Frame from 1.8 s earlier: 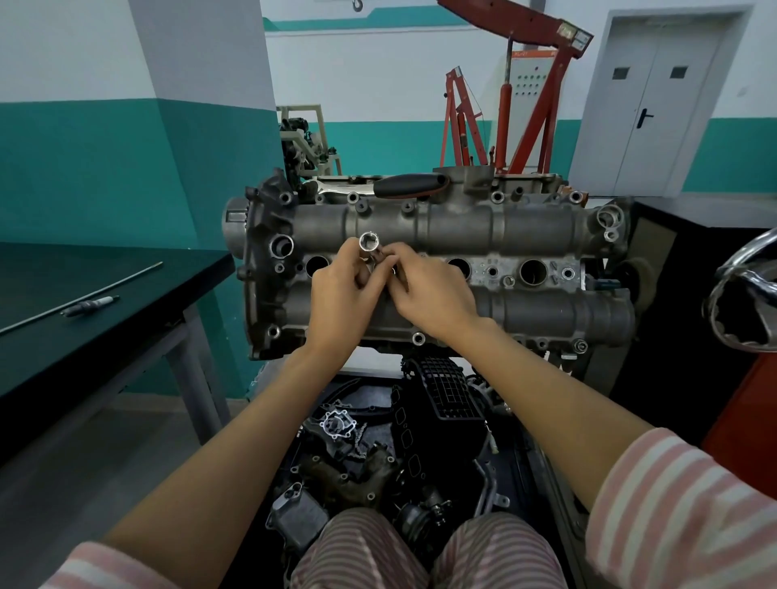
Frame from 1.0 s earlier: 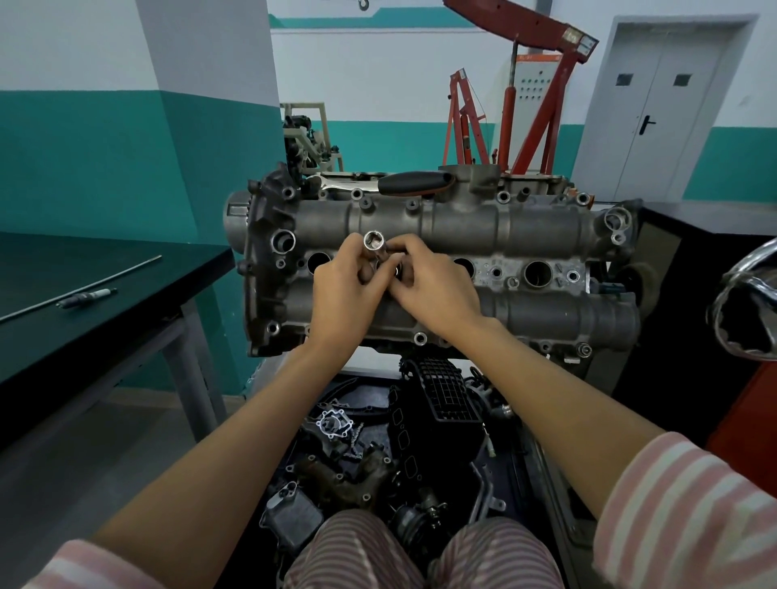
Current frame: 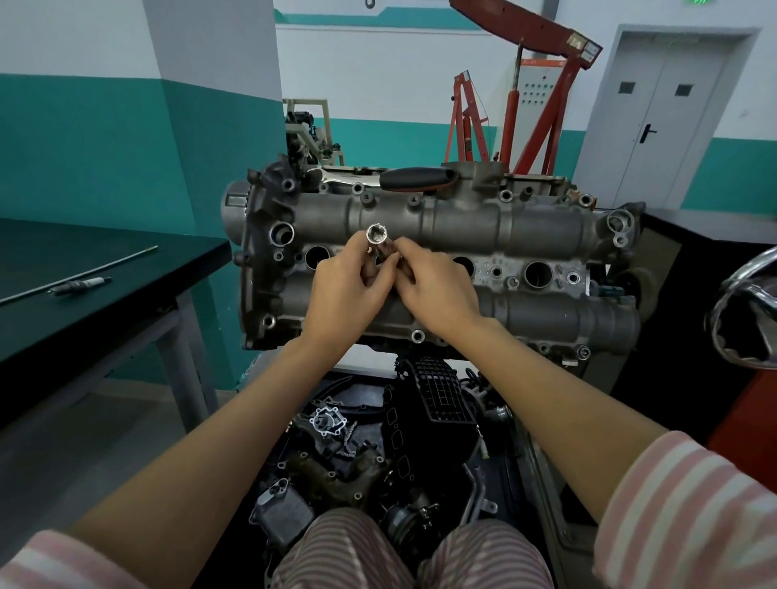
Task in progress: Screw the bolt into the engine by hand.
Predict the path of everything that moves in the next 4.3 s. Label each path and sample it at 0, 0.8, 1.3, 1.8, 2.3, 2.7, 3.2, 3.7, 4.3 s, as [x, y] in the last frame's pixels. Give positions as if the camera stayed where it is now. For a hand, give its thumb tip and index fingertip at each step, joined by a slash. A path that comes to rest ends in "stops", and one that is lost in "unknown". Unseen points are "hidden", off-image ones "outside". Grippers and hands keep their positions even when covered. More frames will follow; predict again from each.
right hand: [390, 261]/[391, 256] [390, 261]/[383, 249] [384, 263]/[392, 258] [380, 264]/[388, 240] [386, 261]/[383, 238] [390, 261]/[380, 240] [390, 259]/[382, 240] [390, 261]/[387, 248] [384, 260]/[385, 240]

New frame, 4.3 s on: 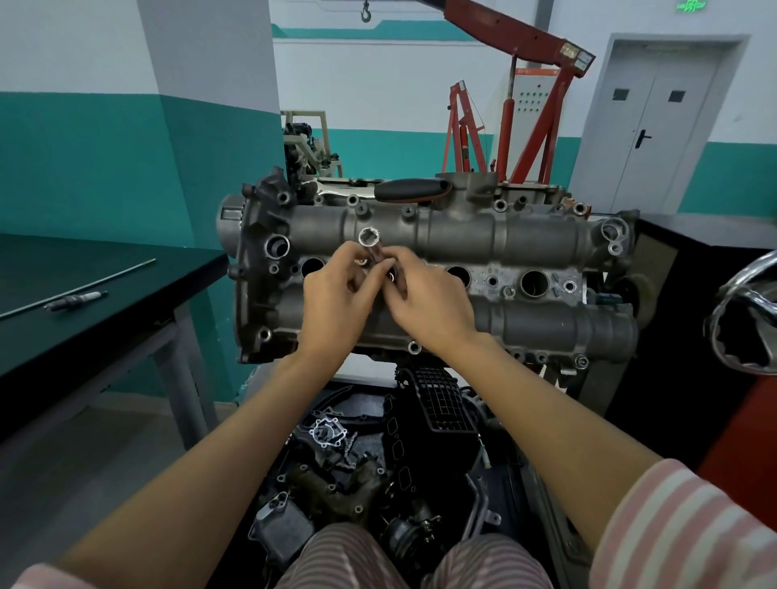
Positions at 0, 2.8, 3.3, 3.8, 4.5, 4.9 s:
left hand: [386, 261]/[377, 261] [374, 224]/[419, 225] [348, 208]/[374, 192] [348, 237]/[364, 212] [372, 237]/[404, 221] [381, 259]/[381, 213]
right hand: [379, 272]/[380, 251] [364, 237]/[375, 234] unknown

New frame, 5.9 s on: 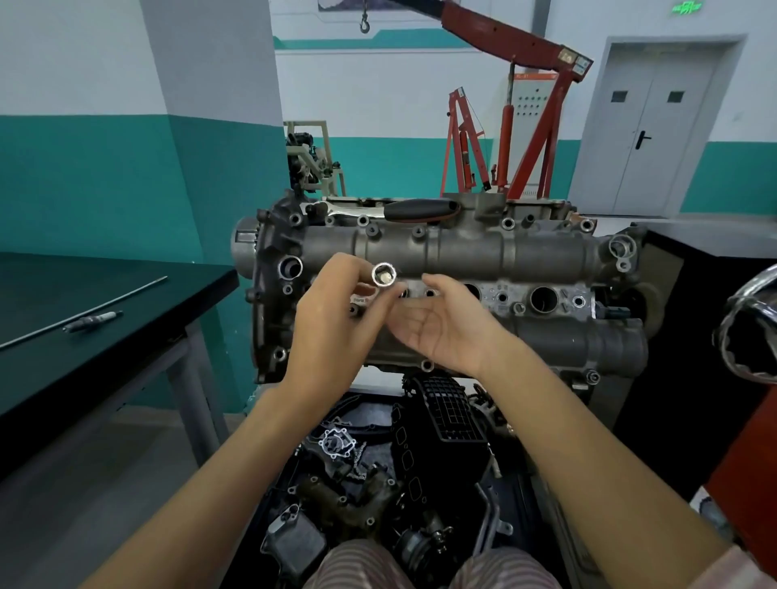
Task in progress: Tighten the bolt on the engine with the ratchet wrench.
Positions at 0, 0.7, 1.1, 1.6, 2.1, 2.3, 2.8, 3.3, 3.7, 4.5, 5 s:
chrome socket extension bar: [384, 277] [414, 324] [448, 371] [452, 394] [421, 377] [418, 378] [394, 361] [270, 308] [267, 299] [270, 304] [370, 365]
spark plug: hidden hidden hidden [396, 288] [365, 279] [353, 276] [322, 267] [94, 268] [109, 318] [103, 304] [80, 328]
left hand: [397, 280]/[382, 281] [364, 315]/[378, 285] [358, 273]/[388, 298] [397, 276]/[394, 300] [392, 227]/[417, 253] [382, 228]/[404, 253] [327, 239]/[345, 255] [96, 275]/[92, 278] [111, 322]/[109, 316] [115, 295]/[112, 277] [353, 250]/[361, 250]
right hand: [413, 279]/[379, 302] [385, 302]/[392, 280] [410, 312]/[417, 317] [412, 319]/[424, 356] [386, 254]/[379, 314] [379, 250]/[381, 311] [360, 245]/[348, 285] [218, 202]/[214, 238] [208, 199]/[207, 242] [206, 202]/[209, 245] [370, 252]/[347, 273]

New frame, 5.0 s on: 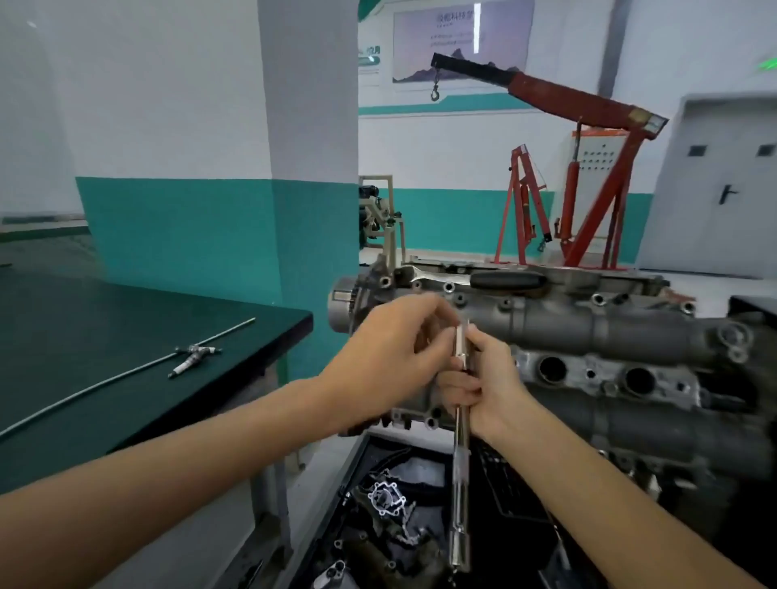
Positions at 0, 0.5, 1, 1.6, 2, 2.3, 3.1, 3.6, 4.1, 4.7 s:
chrome socket extension bar: [461, 437] [564, 463] [602, 352] [591, 359] [586, 364] [583, 362] [565, 366] [570, 362] stops
left hand: [454, 324]/[461, 325] [619, 415]/[592, 404] [633, 317]/[616, 321] [630, 327]/[606, 313] [578, 368]/[603, 337] [585, 371]/[588, 354] [617, 382]/[576, 353] [598, 371]/[569, 358] [584, 371]/[561, 362] [593, 369]/[563, 361]

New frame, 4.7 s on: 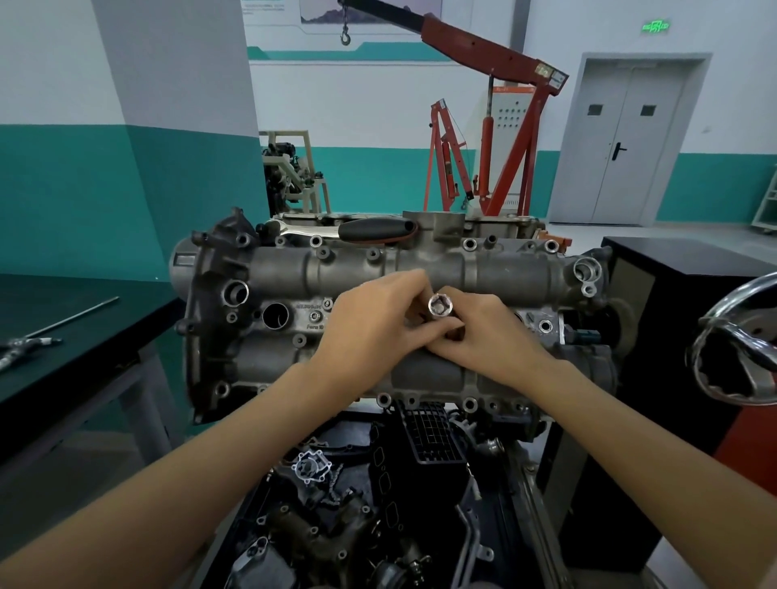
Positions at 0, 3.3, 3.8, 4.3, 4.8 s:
left hand: [455, 317]/[424, 312] [433, 314]/[454, 288] [452, 317]/[422, 322] [447, 318]/[440, 315] [443, 315]/[418, 325]
right hand: [420, 330]/[432, 320] [514, 211]/[524, 206] [421, 327]/[423, 310] [434, 324]/[427, 314] [422, 324]/[439, 318]

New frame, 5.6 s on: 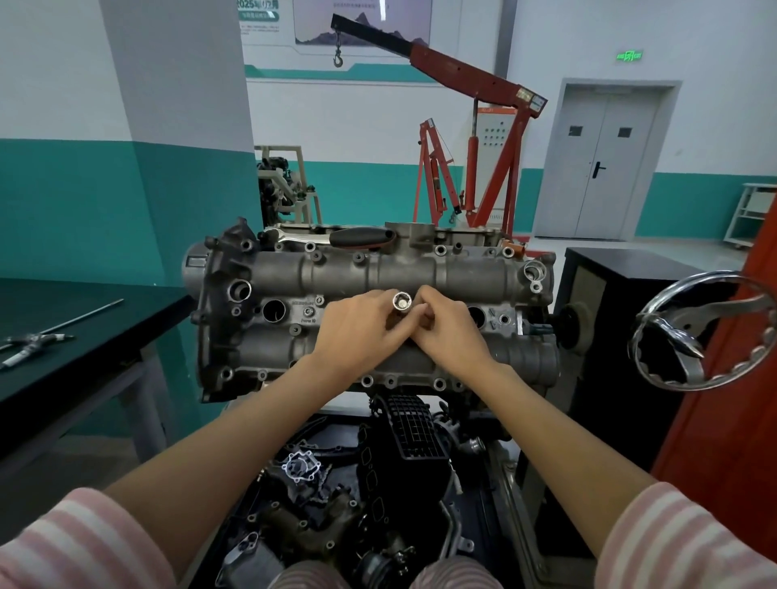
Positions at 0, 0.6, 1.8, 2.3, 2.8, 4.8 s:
left hand: [422, 303]/[392, 323] [428, 302]/[390, 311] [419, 297]/[399, 307] [420, 301]/[387, 303] [417, 306]/[428, 269] [376, 285]/[405, 281]
right hand: [406, 318]/[417, 319] [406, 319]/[418, 321] [407, 319]/[414, 316] [402, 317]/[417, 320] [407, 317]/[412, 302] [452, 244]/[428, 254]

